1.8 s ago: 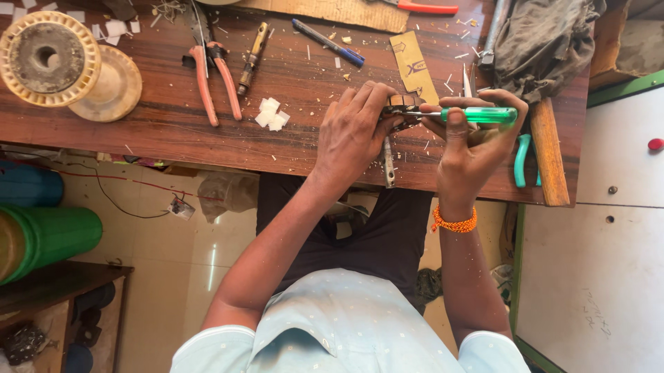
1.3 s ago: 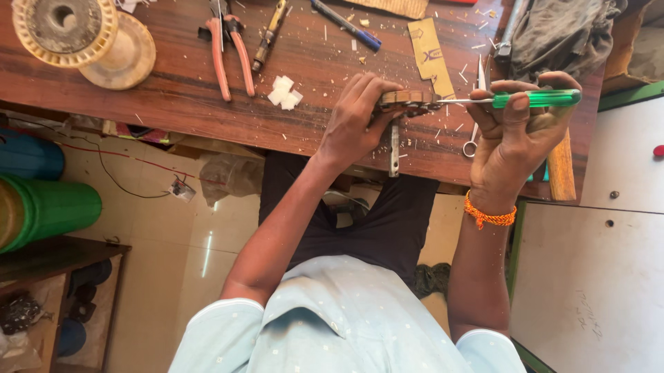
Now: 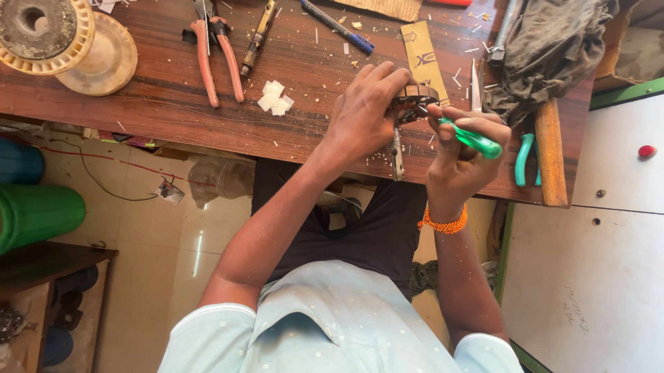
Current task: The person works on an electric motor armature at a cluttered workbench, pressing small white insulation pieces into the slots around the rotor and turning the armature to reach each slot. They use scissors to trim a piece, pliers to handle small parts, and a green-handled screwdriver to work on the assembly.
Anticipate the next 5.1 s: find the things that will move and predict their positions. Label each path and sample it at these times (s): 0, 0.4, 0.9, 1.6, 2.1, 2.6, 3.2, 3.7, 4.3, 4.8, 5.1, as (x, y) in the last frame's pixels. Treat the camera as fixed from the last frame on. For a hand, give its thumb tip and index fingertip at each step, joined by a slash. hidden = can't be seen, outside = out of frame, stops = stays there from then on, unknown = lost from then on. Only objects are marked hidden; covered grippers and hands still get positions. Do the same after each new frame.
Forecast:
motor armature with copper coils: (405, 105) (406, 102) (407, 105) (399, 106) (387, 106) (379, 112) stops
green-handled screwdriver: (462, 135) (457, 129) (469, 90) (485, 97) (426, 93) stops
steel scissors: (476, 100) (476, 100) (476, 100) (476, 100) (476, 100) (476, 100) (463, 132) (485, 191) (354, 226) (355, 213) (361, 214)
small white insulation piece: hidden hidden hidden hidden hidden (257, 109) (243, 158) (307, 173) (357, 192) (353, 186) (353, 184)
left hand: (399, 108)/(408, 86) (402, 104)/(410, 80) (401, 107)/(415, 76) (400, 111)/(418, 87) (391, 122)/(407, 92) (282, 134)/(258, 105) (237, 152)/(233, 149) (302, 173)/(305, 164) (354, 187)/(357, 184) (350, 179)/(352, 182) (350, 177)/(352, 179)
right hand: (442, 124)/(467, 117) (439, 114)/(456, 109) (463, 79)/(475, 65) (484, 76)/(485, 69) (515, 130)/(511, 124) (505, 170)/(502, 164) (461, 161)/(479, 147) (465, 209)/(481, 183) (351, 279)/(341, 242) (352, 267)/(346, 236) (361, 260)/(357, 241)

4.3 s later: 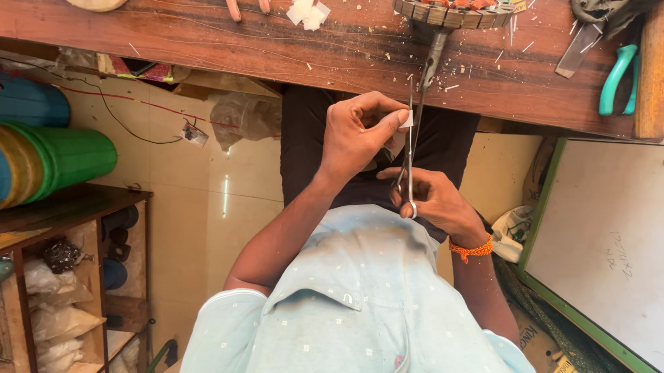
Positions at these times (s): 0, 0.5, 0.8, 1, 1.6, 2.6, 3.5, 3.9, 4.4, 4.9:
steel scissors: (409, 155) (407, 142) (410, 145) (435, 134) (411, 144) (568, 29) (563, 18) stops
small white insulation piece: (406, 119) (400, 113) (400, 111) (395, 97) (409, 112) (394, 123) (413, 130) (406, 122) (415, 116) (415, 125)
left hand: (403, 114)/(406, 111) (398, 105)/(399, 109) (397, 102)/(399, 105) (383, 98)/(386, 98) (406, 110)/(408, 99) (391, 121)/(388, 120) (407, 131)/(410, 127) (400, 118)/(399, 112) (410, 121)/(411, 106) (409, 128)/(411, 120)
right hand: (396, 215)/(381, 178) (395, 203)/(387, 172) (402, 197)/(397, 178) (407, 184)/(408, 159) (387, 211)/(383, 167) (558, 77)/(587, 47) (419, 126)/(426, 128) (411, 118)/(417, 112) (415, 112)/(421, 102) (415, 121)/(425, 122)

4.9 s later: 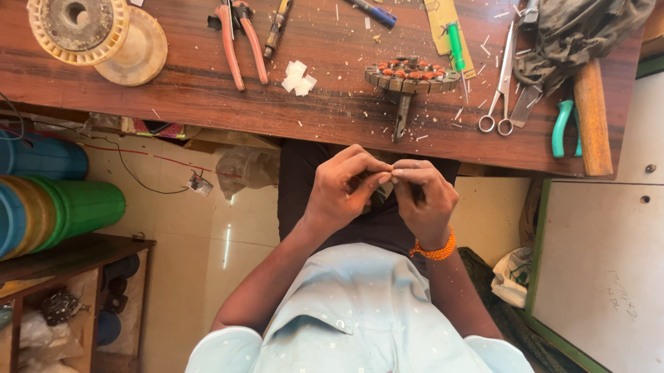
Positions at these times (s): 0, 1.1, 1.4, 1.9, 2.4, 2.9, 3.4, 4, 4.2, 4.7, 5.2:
motor armature with copper coils: (411, 78) (411, 78) (411, 78) (411, 78) (425, 70) (420, 71) (432, 68) (438, 63) (442, 64) (442, 59) (438, 66)
small white insulation piece: (392, 173) (392, 174) (404, 187) (424, 163) (496, 114) (447, 69) (454, 66) (457, 71) (459, 69) (466, 65) (461, 68)
left hand: (387, 175)/(387, 169) (385, 183)/(395, 162) (396, 191)/(402, 176) (412, 175)/(414, 145) (421, 79)/(442, 19) (413, 79)/(441, 17) (427, 71)/(442, 44) (435, 71)/(445, 44) (435, 68)/(448, 42) (458, 64)/(473, 33) (438, 79)/(437, 66)
right hand: (393, 169)/(401, 170) (401, 173)/(401, 170) (410, 186)/(410, 187) (432, 163)/(430, 161) (497, 111)/(507, 112) (449, 73)/(452, 67) (459, 67)/(466, 59) (466, 72)/(473, 71) (463, 71)/(472, 71) (469, 65)/(480, 60) (470, 71)/(475, 66)

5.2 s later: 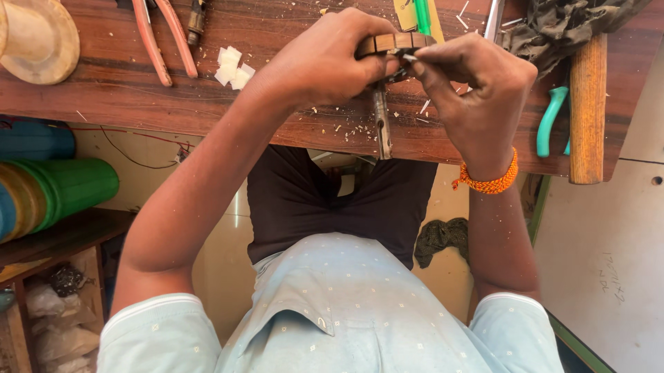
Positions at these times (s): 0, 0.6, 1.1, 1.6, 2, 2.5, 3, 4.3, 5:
motor armature with copper coils: (388, 51) (392, 53) (391, 44) (367, 77) (355, 83) (367, 78) (369, 89) (368, 116) (369, 118)
small white insulation piece: (410, 58) (402, 63) (398, 51) (377, 85) (356, 93) (378, 88) (377, 99) hidden hidden
left hand: (388, 68)/(392, 48) (391, 70)/(390, 48) (394, 62)/(378, 47) (371, 100)/(381, 59) (358, 99)/(345, 54) (368, 98)/(360, 55) (373, 104)/(360, 69) (375, 140)/(363, 108) (375, 149)/(372, 118)
right hand: (422, 61)/(427, 57) (412, 65)/(415, 59) (411, 68)/(403, 55) (370, 95)/(403, 46) (366, 98)/(368, 57) (373, 97)/(391, 51) (374, 102)/(390, 60) (385, 133)/(397, 89) (387, 134)/(397, 119)

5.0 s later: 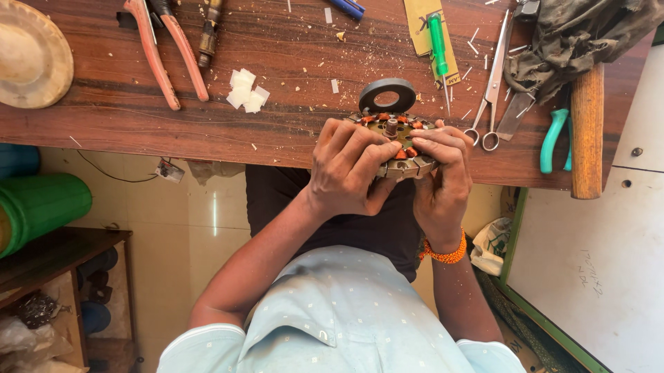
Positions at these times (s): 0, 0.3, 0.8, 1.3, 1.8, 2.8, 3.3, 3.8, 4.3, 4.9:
motor armature with copper coils: (395, 144) (399, 145) (411, 65) (399, 53) (369, 74) (376, 105) (382, 103) (381, 107) (374, 101) (375, 99)
green-handled screwdriver: (440, 60) (440, 60) (440, 60) (440, 60) (440, 60) (468, 169) (440, 188) (448, 188) (507, 202) (455, 185)
black tape roll: (387, 97) (386, 112) hidden hidden hidden (362, 62) stops
left hand: (396, 171)/(397, 143) (394, 157)/(389, 134) (422, 83)/(401, 50) (379, 68)/(391, 32) (364, 74)/(371, 50) (373, 126)/(385, 94) (365, 121)/(386, 89) (376, 127)/(386, 88) (358, 96)/(367, 77) (356, 103)/(379, 80)
right hand: (409, 158)/(419, 142) (418, 146)/(419, 127) (431, 70)/(448, 43) (413, 50)/(428, 24) (475, 102)/(471, 92) (444, 137)/(464, 123) (415, 153)/(437, 142) (428, 144)/(442, 138) (508, 154)/(512, 139) (438, 142)/(457, 134)

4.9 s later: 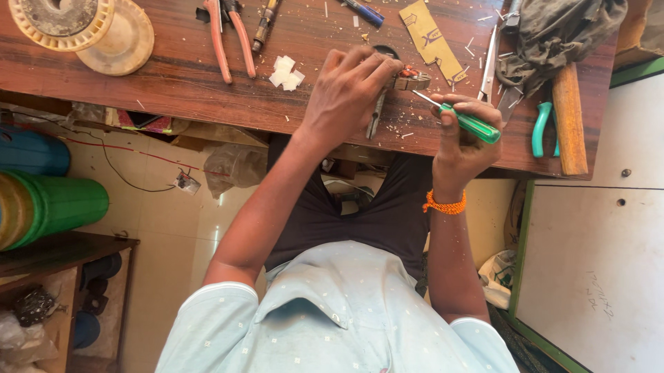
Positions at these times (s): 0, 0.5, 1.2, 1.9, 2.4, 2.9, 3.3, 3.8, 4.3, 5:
motor armature with copper coils: (392, 81) (396, 77) (396, 79) (402, 78) (401, 78) (402, 79) (401, 78) (402, 78) (403, 79) (396, 65)
green-handled screwdriver: (460, 117) (451, 113) (448, 110) (434, 111) (429, 114) (438, 98) (441, 102) (443, 98) (432, 102) (435, 90)
left hand: (376, 86)/(396, 63) (388, 89)/(410, 61) (382, 89)/(413, 61) (389, 91)/(417, 61) (395, 89)/(417, 61) (386, 90)/(417, 65) (389, 89)/(418, 67) (388, 90)/(418, 64) (391, 91)/(417, 64) (377, 81)/(403, 55)
right hand: (445, 110)/(460, 106) (435, 108)/(449, 103) (433, 106)/(444, 99) (435, 109)/(450, 101) (430, 113)/(445, 107) (443, 105)/(455, 98) (443, 110)/(457, 103) (448, 105)/(460, 98) (436, 113)/(451, 104) (475, 66)/(494, 53)

